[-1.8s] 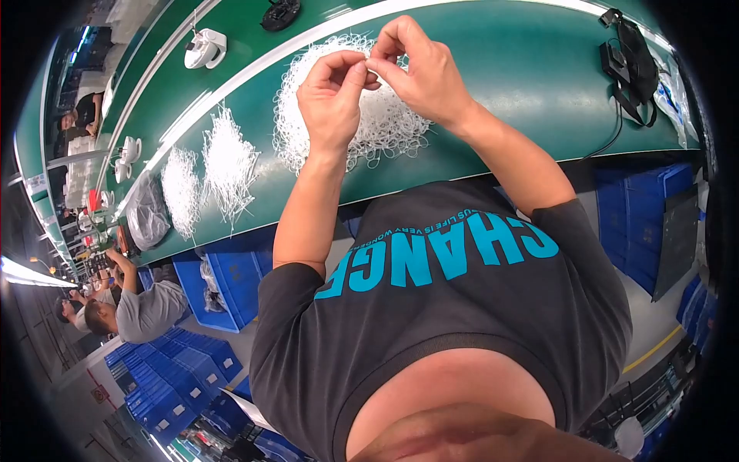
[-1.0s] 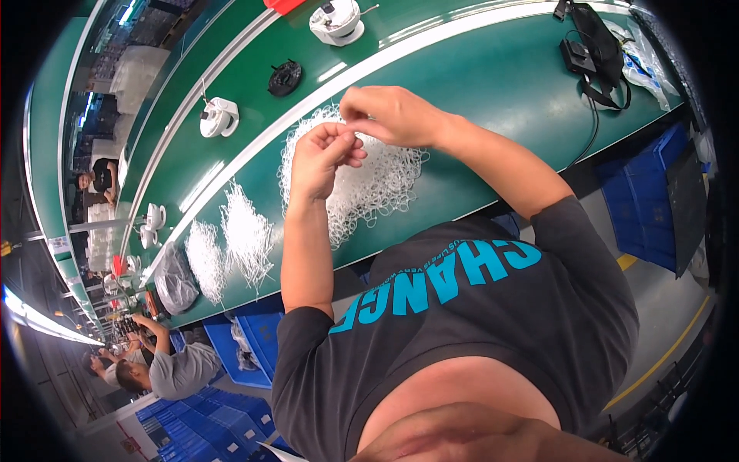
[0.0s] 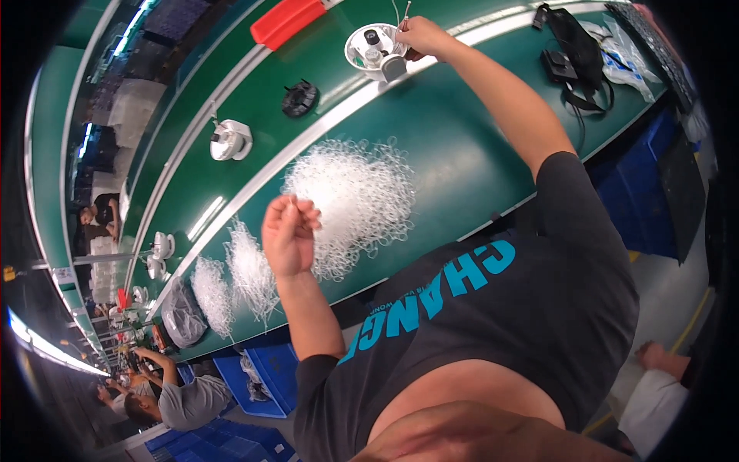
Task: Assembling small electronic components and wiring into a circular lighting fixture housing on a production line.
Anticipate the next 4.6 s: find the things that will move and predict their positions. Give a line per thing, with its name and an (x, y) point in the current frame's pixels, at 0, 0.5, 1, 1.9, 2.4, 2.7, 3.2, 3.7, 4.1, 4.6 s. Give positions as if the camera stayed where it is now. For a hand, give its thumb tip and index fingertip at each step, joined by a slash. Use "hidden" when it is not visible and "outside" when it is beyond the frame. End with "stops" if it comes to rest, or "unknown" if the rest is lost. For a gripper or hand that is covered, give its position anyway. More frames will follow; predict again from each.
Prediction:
white round fixture housing: (376, 52) (420, 115) (432, 121) (444, 116) (441, 115) (442, 115) (444, 115) (437, 120) (423, 71) outside
white round fixture housing: (231, 140) (231, 140) (231, 140) (231, 140) (231, 140) (231, 140) (231, 140) (231, 140) (231, 140) (301, 58)
small white elastic loop: (293, 200) (390, 105) (390, 107) (404, 80) (400, 80) (409, 86) hidden hidden hidden hidden
left hand: (288, 206)/(291, 196) (395, 105)/(381, 95) (399, 116)/(382, 105) (407, 83)/(396, 70) (399, 82)/(388, 71) (410, 86)/(400, 78) (413, 103)/(414, 100) (403, 100)/(398, 99) (299, 66)/(303, 76) (294, 69)/(301, 66)
right hand: (396, 37)/(394, 41) (430, 88)/(428, 84) (413, 85)/(409, 85) (414, 83)/(408, 83) (416, 82)/(407, 78) (417, 83)/(408, 78) (423, 69)/(418, 79) (427, 102)/(427, 95) (441, 49)/(431, 41) outside

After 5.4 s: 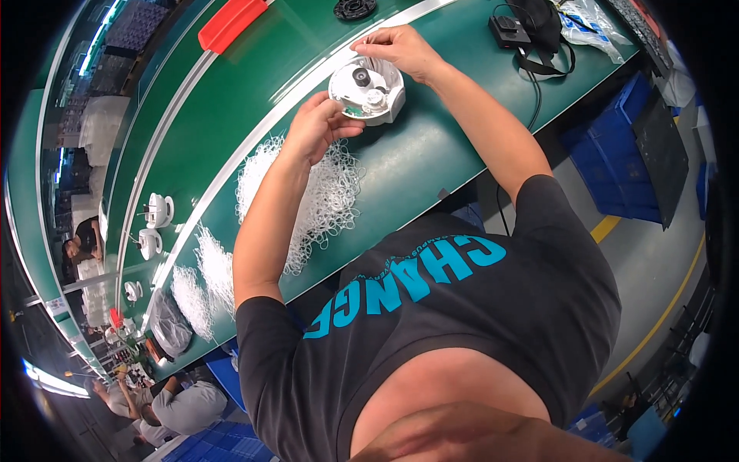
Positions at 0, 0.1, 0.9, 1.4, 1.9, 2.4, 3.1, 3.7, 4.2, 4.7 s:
white round fixture housing: (366, 90) (370, 99) (376, 94) (375, 100) (376, 96) (374, 97) (374, 96) (385, 93) (371, 83) (331, 20)
small white elastic loop: hidden hidden (344, 139) (330, 127) (315, 91) (339, 70) (344, 73) hidden hidden hidden
left hand: (341, 104)/(348, 96) (347, 114)/(354, 108) (343, 141)/(337, 132) (331, 128)/(323, 127) (313, 93)/(311, 89) (337, 72)/(332, 67) (348, 75)/(344, 75) (348, 84)/(348, 78) (335, 77)/(329, 74) (300, 40)/(307, 45)
right hand: (358, 48)/(353, 47) (357, 54)/(351, 53) (369, 49)/(362, 45) (356, 63)/(354, 62) (350, 68)/(347, 66) (351, 70)/(348, 69) (350, 72)/(345, 65) (364, 73)/(364, 69) (361, 61)/(359, 55) (392, 30)/(396, 30)

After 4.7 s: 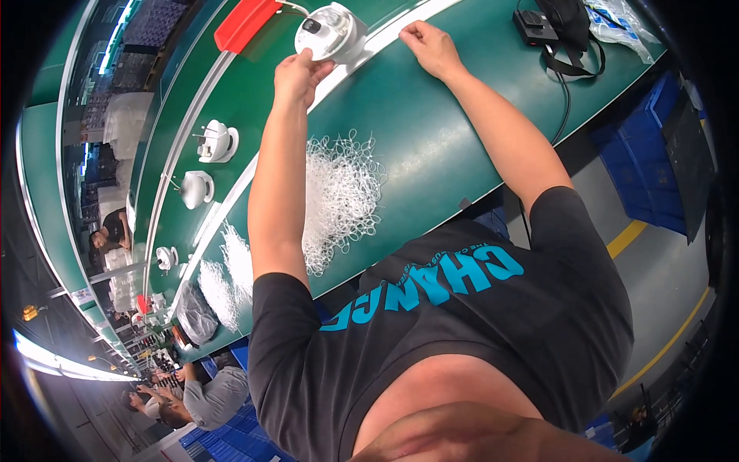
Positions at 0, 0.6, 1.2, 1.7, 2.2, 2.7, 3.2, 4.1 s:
white round fixture housing: (331, 35) hidden hidden outside stops
white round fixture housing: (217, 141) (217, 141) (217, 141) (217, 141) (217, 141) (217, 141) (249, 83) (374, 107)
small white elastic loop: hidden (369, 140) (342, 113) (343, 110) (274, 114) hidden hidden (341, 92)
left hand: (309, 49)/(317, 54) (365, 139)/(357, 128) (338, 114)/(340, 109) (342, 115)/(345, 111) (269, 114)/(268, 109) (200, 91)/(199, 93) (245, 85)/(248, 86) (339, 90)/(339, 94)
right hand: (402, 34)/(406, 33) (395, 40)/(401, 39) (378, 49)/(383, 46) (349, 107)/(344, 102) (358, 104)/(356, 101) (359, 96)/(359, 94) (360, 96)/(361, 92) (369, 58)/(365, 55)

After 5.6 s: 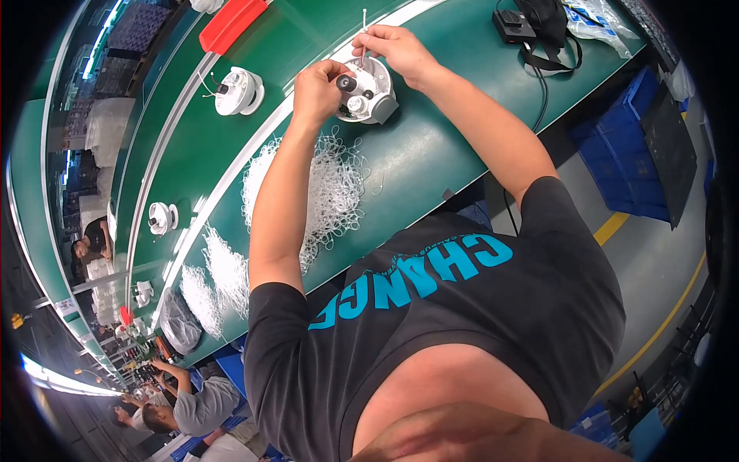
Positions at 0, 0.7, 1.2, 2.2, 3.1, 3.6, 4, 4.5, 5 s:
white round fixture housing: (365, 91) (360, 99) (325, 36) (351, 16) hidden hidden hidden hidden hidden
white round fixture housing: (238, 91) (238, 91) (246, 65) (371, 101) (377, 84) (393, 73) stops
small white elastic loop: hidden hidden hidden hidden (352, 138) (320, 80) (330, 51) (335, 49) (353, 53)
left hand: (348, 76)/(347, 73) (335, 77)/(334, 71) (242, 78)/(251, 82) (344, 108)/(352, 95) (347, 136)/(346, 132) (318, 82)/(316, 80) (325, 52)/(322, 48) (328, 50)/(327, 42) (352, 55)/(350, 52)
right hand: (359, 37)/(353, 48) (362, 74)/(362, 66) (341, 12)/(350, 21) (357, 59)/(354, 57) (368, 47)/(362, 43) (356, 49)/(355, 48) (351, 52)/(349, 51) (355, 48)/(351, 48) (354, 47)/(348, 45)

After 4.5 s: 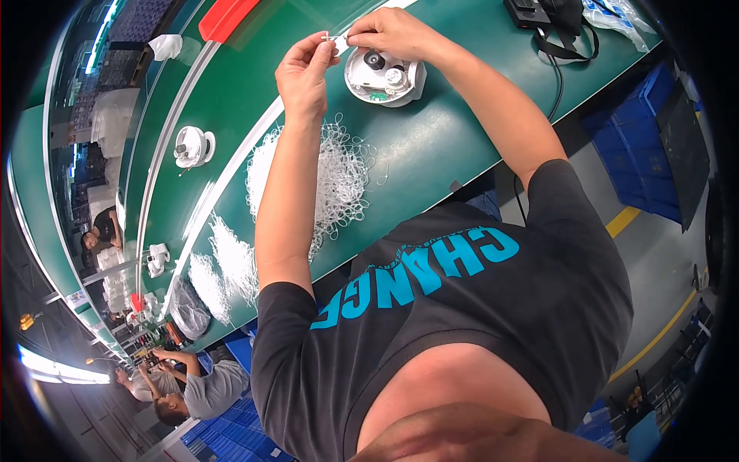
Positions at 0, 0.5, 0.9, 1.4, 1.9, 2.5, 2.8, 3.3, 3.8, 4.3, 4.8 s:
white round fixture housing: (385, 74) (386, 75) (386, 76) (382, 87) (381, 74) (304, 23) hidden hidden hidden hidden outside
small white elastic loop: (333, 40) (352, 44) hidden hidden hidden hidden hidden hidden hidden hidden hidden
small white elastic loop: hidden hidden hidden hidden hidden hidden hidden hidden (375, 125) (359, 106) (204, 44)
left hand: (325, 41)/(324, 33) (351, 46)/(349, 42) (360, 56)/(354, 55) (353, 65)/(351, 63) (339, 55)/(321, 49) (286, 35)/(290, 40) (350, 74)/(345, 72) (388, 161)/(382, 155) (371, 119)/(366, 110) (358, 111)/(350, 107) (206, 45)/(204, 46)
right hand: (353, 38)/(350, 38) (352, 38)/(346, 36) (358, 25)/(358, 28) (367, 61)/(376, 56) outside/(381, 1) (396, 19)/(400, 20) (398, 13)/(402, 13) (394, 17)/(397, 17) (387, 15)/(391, 14) (389, 17)/(398, 18) (385, 12)/(392, 14)

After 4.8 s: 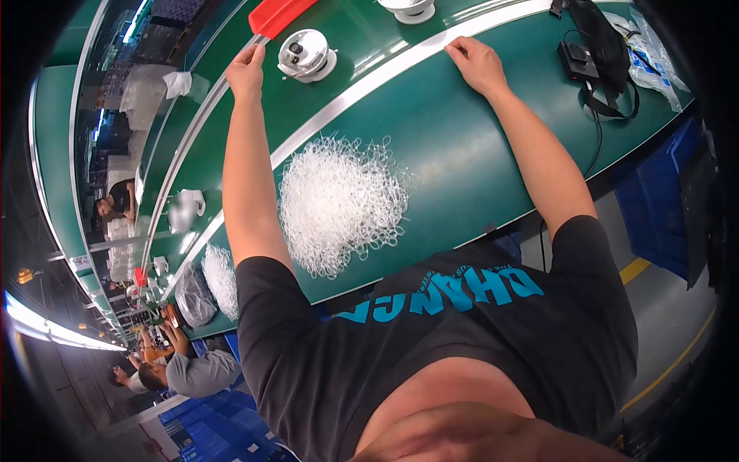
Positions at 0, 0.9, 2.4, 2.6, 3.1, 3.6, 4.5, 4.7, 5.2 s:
white round fixture housing: (306, 55) (365, 57) (438, 106) (434, 96) (440, 101) (441, 96) (445, 94) (447, 96) (441, 98)
small white elastic loop: (260, 44) hidden hidden (383, 94) (400, 41) (420, 53) hidden hidden hidden
left hand: (262, 45)/(259, 45) (341, 69)/(346, 70) (418, 111)/(413, 127) (383, 89)/(380, 94) (399, 43)/(398, 38) (419, 55)/(414, 51) (409, 71)/(421, 67) (411, 71)/(417, 66) (413, 66)/(402, 59)
right hand: (448, 46)/(453, 49) (411, 83)/(404, 58) (427, 60)/(419, 48) (423, 54)/(414, 48) (430, 64)/(425, 63) (431, 61)/(426, 56) (442, 43)/(432, 51) (439, 68)/(437, 66) (435, 69)/(437, 66)

